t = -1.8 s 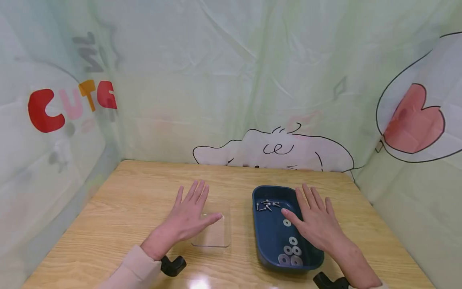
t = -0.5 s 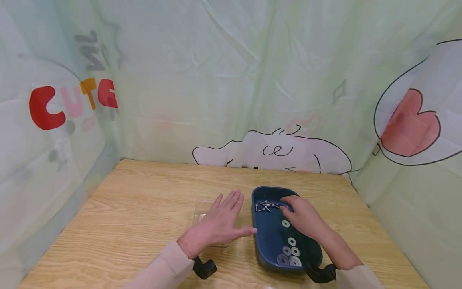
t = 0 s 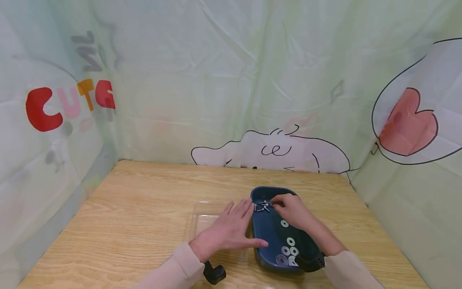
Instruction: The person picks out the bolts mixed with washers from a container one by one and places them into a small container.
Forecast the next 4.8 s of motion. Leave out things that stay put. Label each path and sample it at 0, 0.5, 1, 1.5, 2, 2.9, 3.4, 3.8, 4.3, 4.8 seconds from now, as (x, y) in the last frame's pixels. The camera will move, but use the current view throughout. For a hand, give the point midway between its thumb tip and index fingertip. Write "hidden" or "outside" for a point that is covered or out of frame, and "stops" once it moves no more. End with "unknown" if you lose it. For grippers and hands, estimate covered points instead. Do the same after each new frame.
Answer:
right hand: (282, 204) (277, 208) (274, 208) (270, 212) (267, 214) (265, 213) (265, 213) (264, 214) (266, 211) (270, 207)

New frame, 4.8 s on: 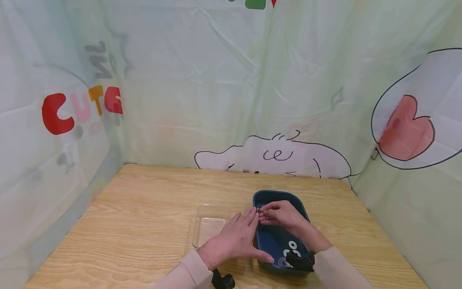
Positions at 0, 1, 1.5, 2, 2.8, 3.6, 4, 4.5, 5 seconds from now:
small silver bolt: (266, 217) (264, 209) (250, 210) (239, 214) (221, 219) stops
right hand: (272, 210) (268, 202) (255, 204) (241, 207) (230, 217) (228, 218) (232, 213) (245, 205) (266, 198)

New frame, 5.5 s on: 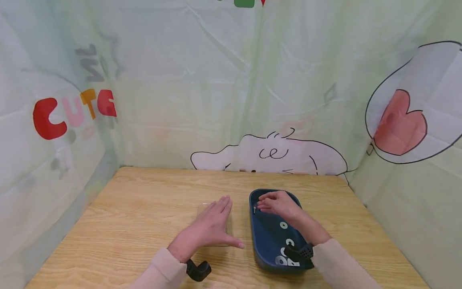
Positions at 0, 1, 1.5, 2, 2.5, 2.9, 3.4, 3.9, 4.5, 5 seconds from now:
left hand: (248, 220) (268, 229) stops
right hand: (271, 200) (267, 205) (265, 206) (264, 206) (264, 207) (265, 205) (269, 204) (273, 203) (268, 199) (261, 199)

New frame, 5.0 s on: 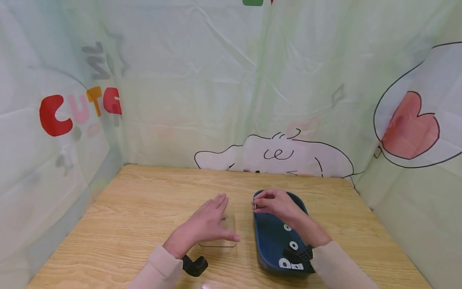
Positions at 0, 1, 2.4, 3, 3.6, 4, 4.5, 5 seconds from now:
small silver bolt: (255, 206) (234, 214) (216, 225) hidden hidden hidden hidden hidden
right hand: (265, 200) (243, 209) (228, 219) (237, 210) (255, 204) (266, 201) (278, 200) (282, 204)

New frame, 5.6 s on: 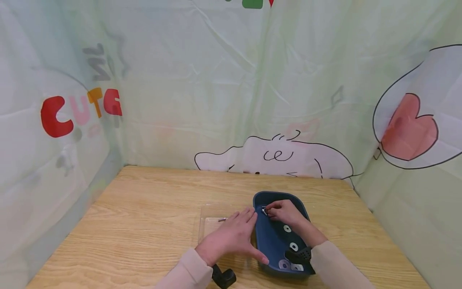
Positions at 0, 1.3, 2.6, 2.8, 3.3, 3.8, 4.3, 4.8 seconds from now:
small silver bolt: (265, 212) hidden (260, 215) (262, 215) (257, 213) (247, 213) (241, 215) (233, 218)
left hand: (274, 233) (274, 233) (273, 231) (269, 228) (255, 223) (242, 219) (231, 218) (224, 221)
right hand: (279, 209) (268, 214) (271, 210) (272, 209) (266, 206) (257, 206) (251, 209) (241, 212)

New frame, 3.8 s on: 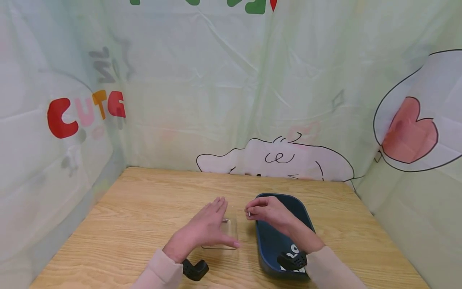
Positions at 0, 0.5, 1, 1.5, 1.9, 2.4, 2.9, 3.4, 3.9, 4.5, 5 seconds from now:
small silver bolt: (249, 214) (243, 216) (235, 219) (226, 223) (220, 229) (215, 234) stops
left hand: (244, 220) (233, 219) (226, 222) (222, 227) (222, 228) unknown
right hand: (258, 208) (252, 210) (243, 213) (234, 217) (228, 225) (228, 224) (236, 217) (253, 210) (269, 207) (279, 207) (283, 207)

